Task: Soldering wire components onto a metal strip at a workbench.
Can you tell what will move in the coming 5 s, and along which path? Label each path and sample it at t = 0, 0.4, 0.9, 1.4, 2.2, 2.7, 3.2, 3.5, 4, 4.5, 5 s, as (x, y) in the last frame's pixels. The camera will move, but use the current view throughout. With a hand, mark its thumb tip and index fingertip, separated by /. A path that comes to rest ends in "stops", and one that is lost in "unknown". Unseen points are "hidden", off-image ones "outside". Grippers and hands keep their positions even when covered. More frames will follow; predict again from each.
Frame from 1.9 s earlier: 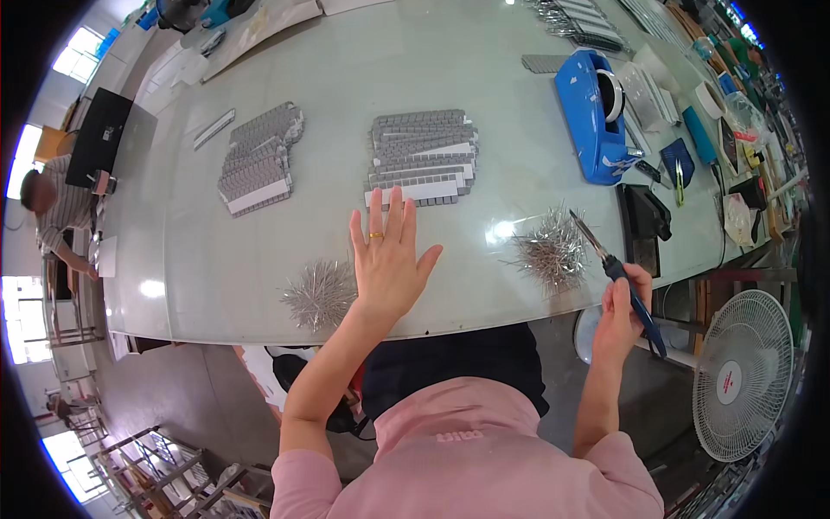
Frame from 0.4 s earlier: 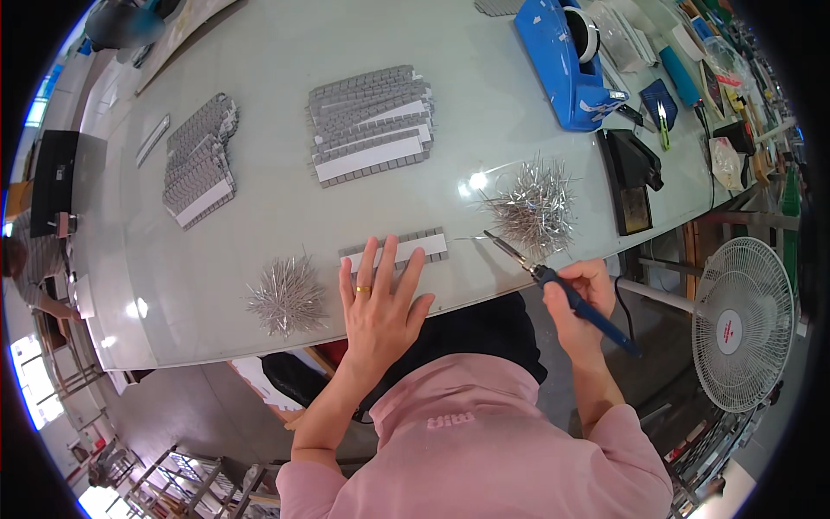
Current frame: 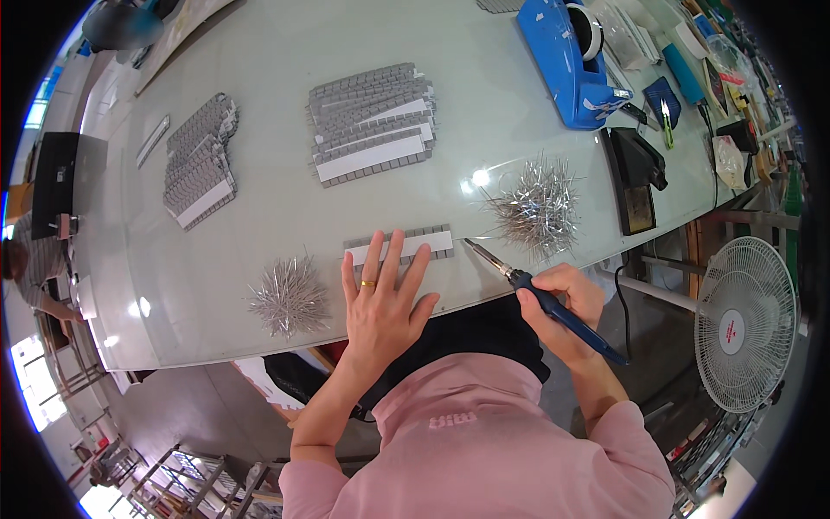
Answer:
blue-handled soldering iron: (534, 291) (530, 285) (532, 276) (543, 265) (484, 262) (455, 269) (423, 281) (420, 281) (413, 281) (487, 205) (534, 154)
thin silver wire: hidden hidden hidden hidden (299, 259) (327, 259) (334, 261) (330, 261) (322, 260) stops
left hand: (432, 295)/(425, 250) (434, 296)/(427, 250) (419, 303)/(409, 258) (334, 304)/(304, 268) (346, 294)/(311, 263) (352, 305)/(335, 263) (354, 306)/(342, 262) unknown
right hand: (520, 296)/(538, 285) (514, 289)/(533, 280) (521, 282)/(534, 271) (537, 269)/(550, 254) (478, 269)/(494, 251) (451, 279)/(468, 256) (418, 290)/(426, 274) (414, 290)/(423, 278) (413, 291)/(417, 281) (489, 205)/(505, 195) (534, 145)/(548, 148)

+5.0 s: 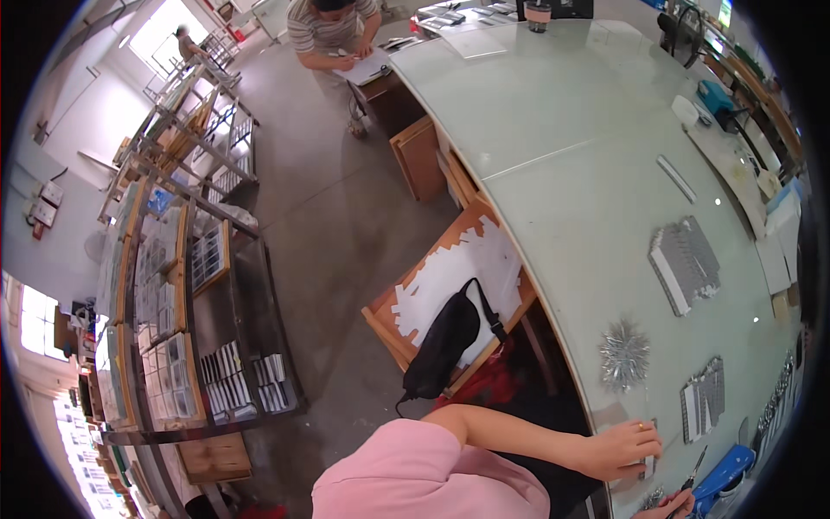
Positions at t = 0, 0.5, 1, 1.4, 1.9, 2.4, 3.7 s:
right hand: (693, 490)/(686, 495) (685, 485)/(682, 486) (670, 478)/(673, 486) (669, 481)/(666, 490) (668, 476)/(663, 488) stops

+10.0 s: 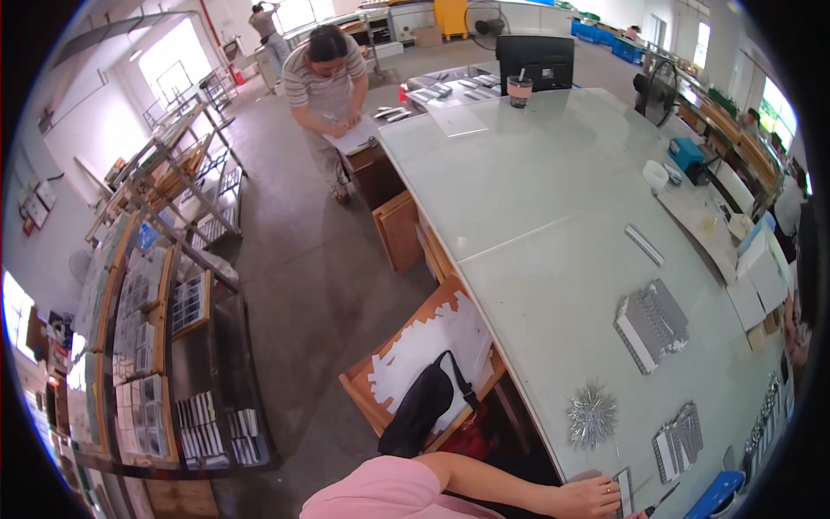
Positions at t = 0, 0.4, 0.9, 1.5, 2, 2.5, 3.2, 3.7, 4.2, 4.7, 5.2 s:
blue-handled soldering iron: (648, 511) (653, 509) (650, 514) (648, 514) (650, 514) (648, 513) (646, 515) (648, 513) outside outside outside
left hand: outside/(608, 509) (613, 518)/(615, 506) (603, 517)/(613, 504) outside/(609, 509) outside/(609, 511) outside/(610, 509) outside/(609, 510) outside/(610, 507) (581, 509)/(612, 487) outside/(619, 495) outside/(616, 498)
right hand: (639, 516)/(644, 516) (643, 514)/(641, 515) (644, 515)/(645, 516) outside (638, 517)/(641, 516) (639, 516)/(644, 517) (639, 517)/(642, 518) (641, 513)/(639, 515) outside outside outside

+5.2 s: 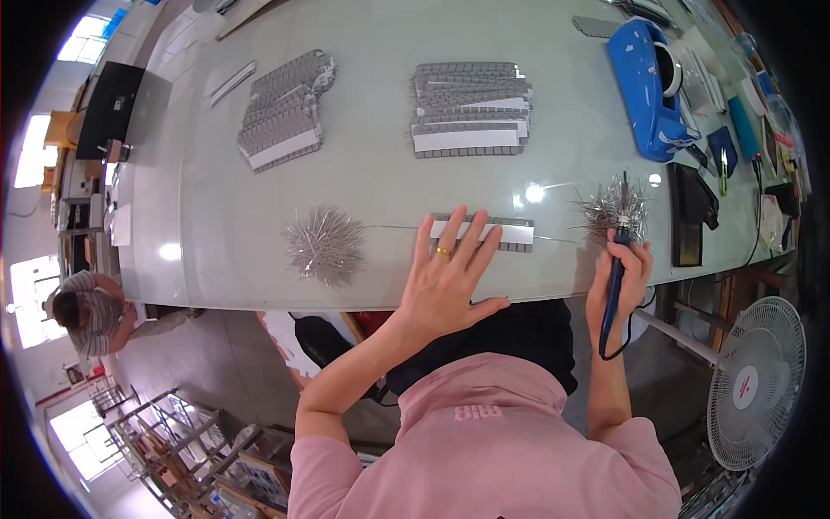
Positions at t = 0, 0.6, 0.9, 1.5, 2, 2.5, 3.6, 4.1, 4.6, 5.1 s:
blue-handled soldering iron: (620, 252) (645, 245) (638, 246) (633, 257) (630, 254) (593, 245) (564, 258) (612, 254) (615, 263) (603, 297)
gray segmented strip with white band: (481, 232) (498, 307) (450, 61) (457, 37) stops
gray segmented strip with white band: (467, 141) (467, 141) (467, 141) (467, 141) (466, 144) (475, 239) (471, 242) stops
thin silver wire: (555, 239) hidden hidden hidden (522, 41) (522, 41) (522, 41) (522, 41) hidden hidden
thin silver wire: (394, 227) hidden hidden hidden hidden hidden hidden (391, 39) (391, 39) hidden
left hand: (502, 299)/(496, 231) (486, 316)/(503, 298) (461, 76)/(469, 59) (458, 64)/(464, 46) (468, 163)/(476, 134) (472, 265)/(487, 238) (478, 293)/(482, 252) (510, 293)/(522, 255) (545, 297)/(541, 254) (483, 293)/(490, 249)
right hand: (605, 254)/(611, 246) (632, 248)/(638, 242) (624, 250)/(629, 245) (618, 262)/(625, 255) (614, 256)/(619, 251) (575, 253)/(580, 245) (546, 267)/(552, 256) (592, 263)/(603, 257) (595, 272)/(607, 265) (601, 306)/(609, 287)

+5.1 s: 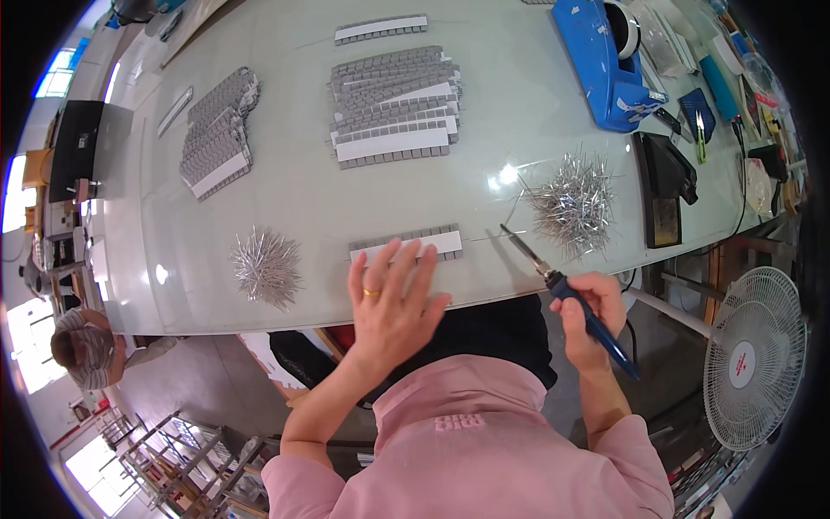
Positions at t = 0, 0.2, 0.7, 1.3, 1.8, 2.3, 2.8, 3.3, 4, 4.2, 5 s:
blue-handled soldering iron: (565, 293) (547, 301) (547, 304) (553, 288) (544, 298) (574, 285) (532, 285) (461, 297) (434, 297) (432, 296) (449, 300)
gray segmented strip with white band: (406, 248) (409, 247) (415, 248) (416, 249) (420, 247) (429, 247) stops
left hand: (435, 297)/(433, 252) (431, 295)/(429, 252) (433, 297)/(438, 256) (433, 296)/(437, 257) (436, 294)/(442, 253) (411, 291)/(401, 246) (373, 297)/(354, 263) (372, 295)/(354, 260) (375, 298)/(360, 260) unknown
right hand: (564, 303)/(573, 282) (541, 307)/(553, 292) (539, 311)/(551, 297) (551, 289)/(559, 280) (538, 302)/(550, 292) (573, 291)/(582, 279) (529, 293)/(541, 273) (461, 306)/(470, 289) (435, 303)/(437, 289) (433, 303)/(435, 290) (445, 300)/(445, 294)

